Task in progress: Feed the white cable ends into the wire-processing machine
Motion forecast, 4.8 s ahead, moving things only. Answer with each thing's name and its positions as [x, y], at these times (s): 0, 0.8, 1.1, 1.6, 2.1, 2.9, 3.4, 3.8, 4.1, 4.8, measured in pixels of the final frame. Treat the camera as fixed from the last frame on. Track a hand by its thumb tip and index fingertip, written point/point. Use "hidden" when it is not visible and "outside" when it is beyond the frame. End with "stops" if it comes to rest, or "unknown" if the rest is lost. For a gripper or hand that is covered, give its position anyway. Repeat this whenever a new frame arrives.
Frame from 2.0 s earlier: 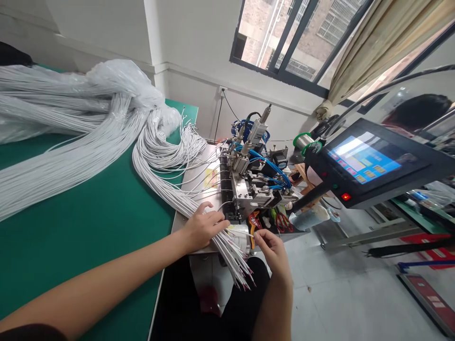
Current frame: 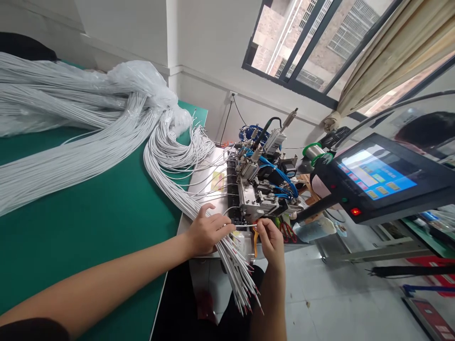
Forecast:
white cable: [245, 225] [239, 222] [239, 222] [233, 208] hidden hidden hidden hidden hidden hidden
white cable: hidden hidden hidden hidden [239, 233] [239, 229] [241, 224] [240, 221] [240, 221] [232, 208]
left hand: [223, 231]/[234, 229] [220, 227]/[227, 225] [220, 226]/[226, 225] [217, 228]/[231, 217] [226, 223]/[232, 222] [228, 225]/[231, 225] [229, 223]/[235, 222] [223, 225]/[235, 221] stops
right hand: [259, 225]/[257, 229] [249, 220]/[251, 228] [248, 221]/[250, 228] [258, 227]/[257, 234] [243, 236]/[241, 236] [249, 224]/[247, 229] [251, 224]/[249, 227] [250, 221]/[250, 228] [249, 220]/[251, 228] [259, 231]/[258, 240]

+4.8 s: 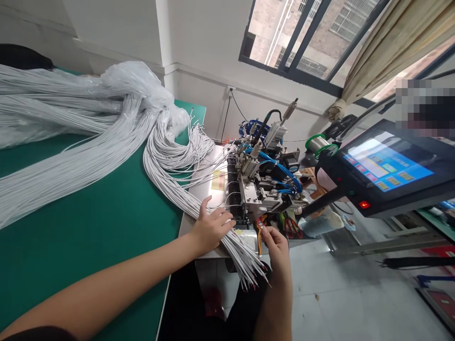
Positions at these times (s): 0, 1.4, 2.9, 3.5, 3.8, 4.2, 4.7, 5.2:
white cable: hidden [246, 229] [245, 223] [243, 220] [243, 220] [242, 221] [234, 206] hidden
white cable: hidden hidden hidden hidden hidden hidden [245, 234] [241, 223]
left hand: [223, 224]/[235, 222] [227, 224]/[234, 224] [232, 231]/[235, 225] [223, 225]/[235, 219] [222, 227]/[234, 220] [221, 228]/[233, 220] [222, 225]/[236, 220] [221, 220]/[230, 219]
right hand: [263, 229]/[262, 238] [261, 232]/[259, 237] [257, 217]/[255, 221] [253, 218]/[255, 227] [252, 218]/[254, 226] [254, 219]/[256, 229] [251, 238]/[251, 238] [253, 224]/[252, 229]

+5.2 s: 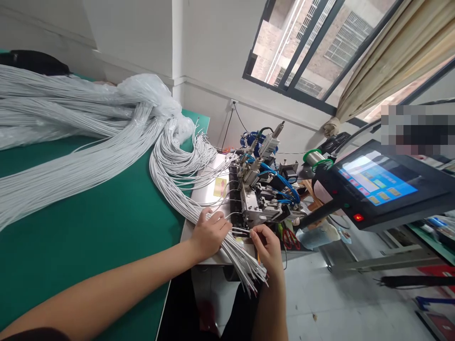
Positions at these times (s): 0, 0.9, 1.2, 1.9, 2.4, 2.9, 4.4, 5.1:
white cable: [242, 230] [244, 232] [244, 230] [243, 228] [236, 214] hidden hidden hidden
right hand: [253, 232]/[252, 237] [253, 231]/[253, 234] [252, 228]/[252, 235] [251, 227]/[252, 234] [261, 238]/[259, 244] [247, 235]/[247, 242] [253, 228]/[253, 234] [253, 228]/[253, 237]

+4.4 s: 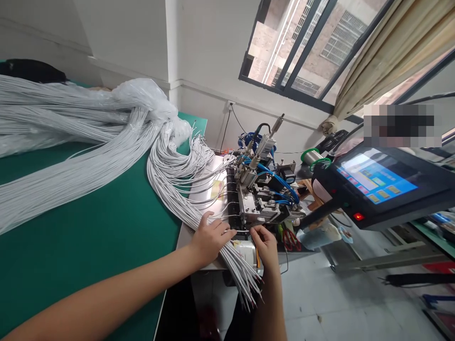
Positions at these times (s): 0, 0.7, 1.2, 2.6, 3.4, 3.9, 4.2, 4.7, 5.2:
white cable: [242, 232] [240, 232] [233, 216] hidden hidden hidden hidden hidden hidden
white cable: hidden hidden [239, 242] [240, 238] [242, 232] [241, 230] [241, 230] [240, 232] [233, 216]
left hand: [222, 234]/[235, 232] [219, 239]/[232, 232] [219, 237]/[231, 234] [225, 233]/[226, 238] [224, 232]/[236, 232] [222, 233]/[234, 230] [221, 232]/[234, 230] [218, 235]/[231, 230] [217, 235]/[229, 232]
right hand: [251, 230]/[252, 237] [251, 231]/[252, 239] [247, 243]/[245, 246] [253, 237]/[252, 242] [252, 231]/[252, 239] [250, 230]/[253, 238] [250, 230]/[253, 238] [253, 232]/[254, 242] [244, 252]/[242, 255]

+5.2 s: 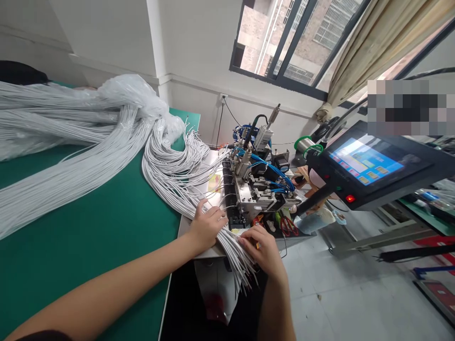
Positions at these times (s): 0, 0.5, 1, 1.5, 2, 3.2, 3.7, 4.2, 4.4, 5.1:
white cable: [235, 236] [240, 219] [237, 225] [240, 221] [238, 220] [230, 206] hidden hidden hidden hidden
left hand: [216, 225]/[228, 222] [219, 218]/[229, 213] [222, 225]/[227, 226] [222, 222]/[234, 221] [219, 224]/[231, 221] [225, 219]/[231, 215] [224, 219]/[225, 224] [224, 221]/[225, 227] [223, 222]/[225, 227] [220, 225]/[233, 220]
right hand: [242, 239]/[240, 242] [251, 222]/[250, 228] [249, 219]/[247, 226] [249, 219]/[250, 226] [248, 219]/[250, 226] [241, 226]/[240, 231] [254, 226]/[252, 231] [245, 224]/[245, 229] [242, 221]/[243, 228] [248, 219]/[250, 227]

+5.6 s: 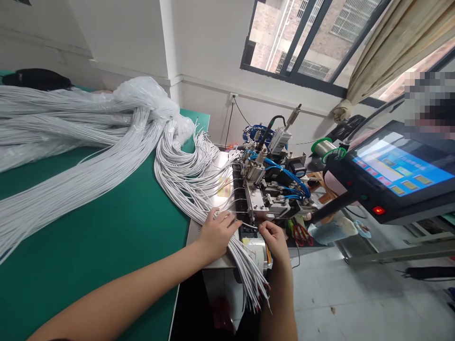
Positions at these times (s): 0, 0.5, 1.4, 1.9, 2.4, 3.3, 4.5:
white cable: [250, 225] [248, 229] [247, 229] [240, 213] hidden hidden hidden
white cable: hidden hidden hidden [251, 246] [251, 235] [251, 236] [243, 214]
left hand: [229, 231]/[241, 223] [236, 225]/[235, 229] [230, 229]/[240, 226] [228, 228]/[241, 227] [229, 229]/[244, 228] [235, 233]/[241, 235] [229, 231]/[241, 228]
right hand: [260, 226]/[263, 235] [260, 227]/[263, 236] [260, 228]/[261, 237] [260, 250]/[259, 251] [263, 238]/[260, 243] [262, 231]/[260, 237] [267, 231]/[266, 239]

